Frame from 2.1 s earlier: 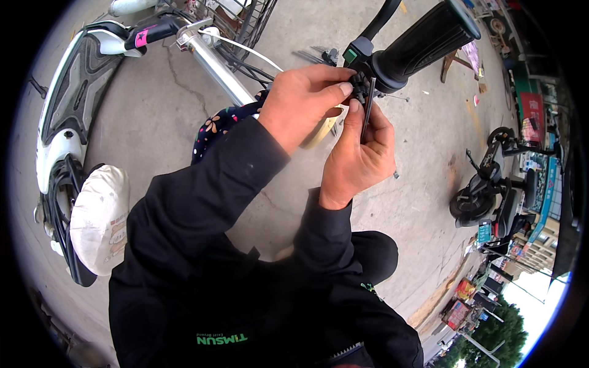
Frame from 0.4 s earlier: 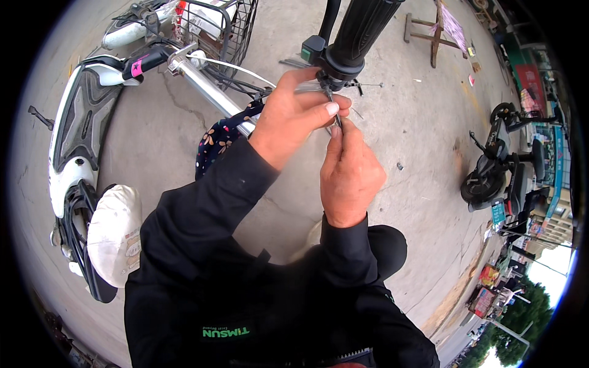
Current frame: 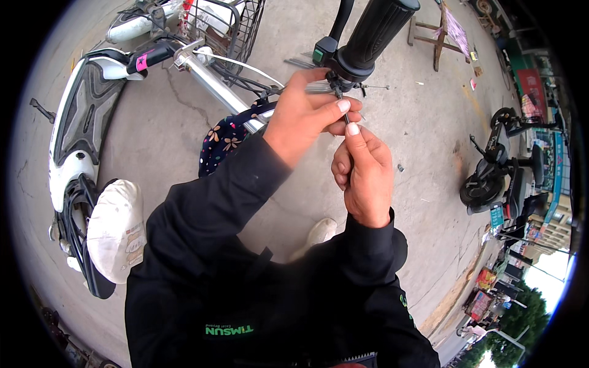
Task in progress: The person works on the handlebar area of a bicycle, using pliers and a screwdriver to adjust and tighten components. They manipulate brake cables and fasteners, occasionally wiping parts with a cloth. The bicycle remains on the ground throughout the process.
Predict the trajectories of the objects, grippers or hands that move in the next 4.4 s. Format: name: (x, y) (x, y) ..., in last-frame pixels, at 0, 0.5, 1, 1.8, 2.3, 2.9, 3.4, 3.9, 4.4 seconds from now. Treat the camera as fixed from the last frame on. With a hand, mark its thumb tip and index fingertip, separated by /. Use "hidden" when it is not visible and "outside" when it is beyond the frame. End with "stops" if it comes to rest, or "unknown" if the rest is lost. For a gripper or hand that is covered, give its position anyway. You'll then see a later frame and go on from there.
L-shaped metal hex key: (348, 121) (363, 131) (360, 140) (362, 139) (365, 141) (362, 142) (362, 136) (357, 137) (357, 135)
right hand: (352, 126)/(333, 134) (384, 164)/(384, 145) (359, 180)/(368, 148) (354, 172)/(368, 157) (377, 161)/(378, 145) (363, 171)/(363, 165) (373, 164)/(376, 150) (360, 164)/(377, 154) (360, 171)/(370, 152)

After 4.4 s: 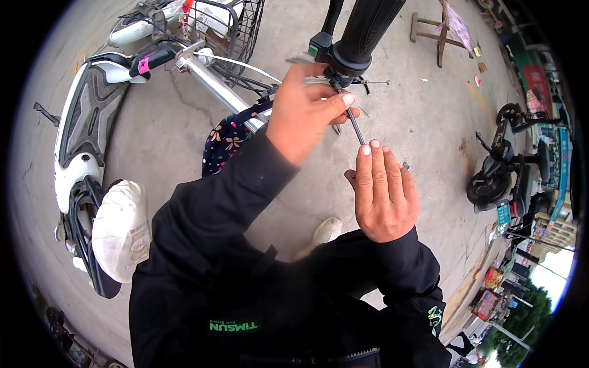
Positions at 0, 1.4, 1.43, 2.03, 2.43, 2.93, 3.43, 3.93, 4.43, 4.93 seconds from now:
L-shaped metal hex key: (358, 132) (358, 137) (356, 137) (353, 131) (350, 134) (344, 129) (315, 124) (302, 118) (298, 119) (303, 120)
left hand: (352, 95)/(329, 73) (352, 96)/(328, 70) (352, 97)/(327, 71) (346, 96)/(322, 68) (344, 97)/(323, 69) (343, 94)/(324, 65) (322, 75)/(323, 66) (319, 80)/(317, 68) (315, 80)/(318, 66) (313, 77)/(318, 63)
right hand: (362, 168)/(372, 148) (382, 154)/(360, 146) (378, 157)/(359, 147) (348, 169)/(372, 145) (359, 165)/(379, 142) (331, 167)/(357, 140) (314, 167)/(322, 146) (289, 158)/(312, 139) (283, 157)/(307, 138) (286, 156)/(301, 138)

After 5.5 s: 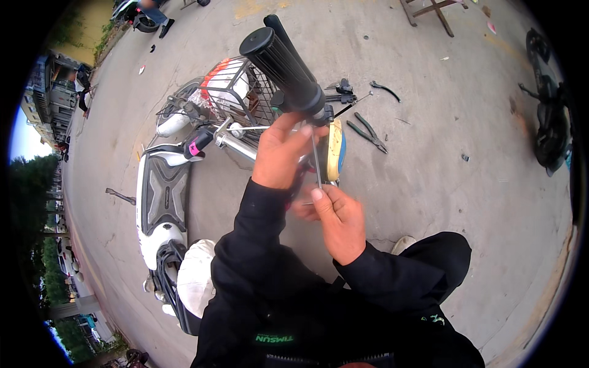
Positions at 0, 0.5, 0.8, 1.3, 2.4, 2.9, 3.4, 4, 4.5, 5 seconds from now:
L-shaped metal hex key: (317, 163) (315, 165) (311, 166) (318, 164) (318, 166) (317, 168) (311, 168) (310, 167) (311, 165) (344, 170)
left hand: (309, 128)/(312, 111) (311, 128)/(312, 109) (311, 128)/(313, 106) (310, 127)/(312, 106) (315, 132)/(315, 108) (313, 128)/(315, 106) (311, 133)/(312, 108) (310, 133)/(312, 108) (311, 133)/(312, 106) (336, 138)/(313, 103)
right hand: (317, 188)/(303, 194) (316, 202)/(327, 176) (313, 199)/(308, 186) (319, 202)/(326, 195) (318, 199)/(322, 200) (315, 201)/(321, 194) (309, 201)/(330, 212) (302, 198)/(322, 212) (302, 190)/(303, 211) (342, 199)/(353, 209)

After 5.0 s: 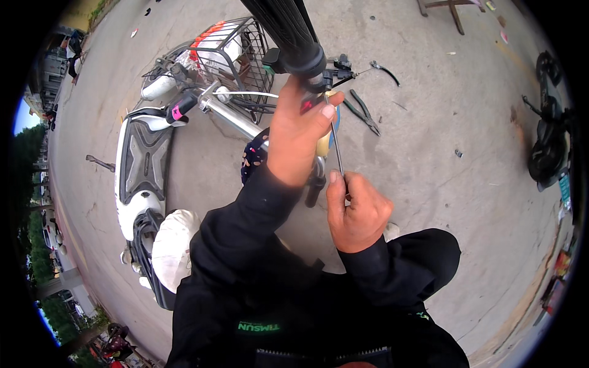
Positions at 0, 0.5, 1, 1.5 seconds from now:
right hand: (330, 177)/(342, 190) (333, 175)/(342, 174) (321, 177)/(335, 174) (323, 175)/(341, 192)

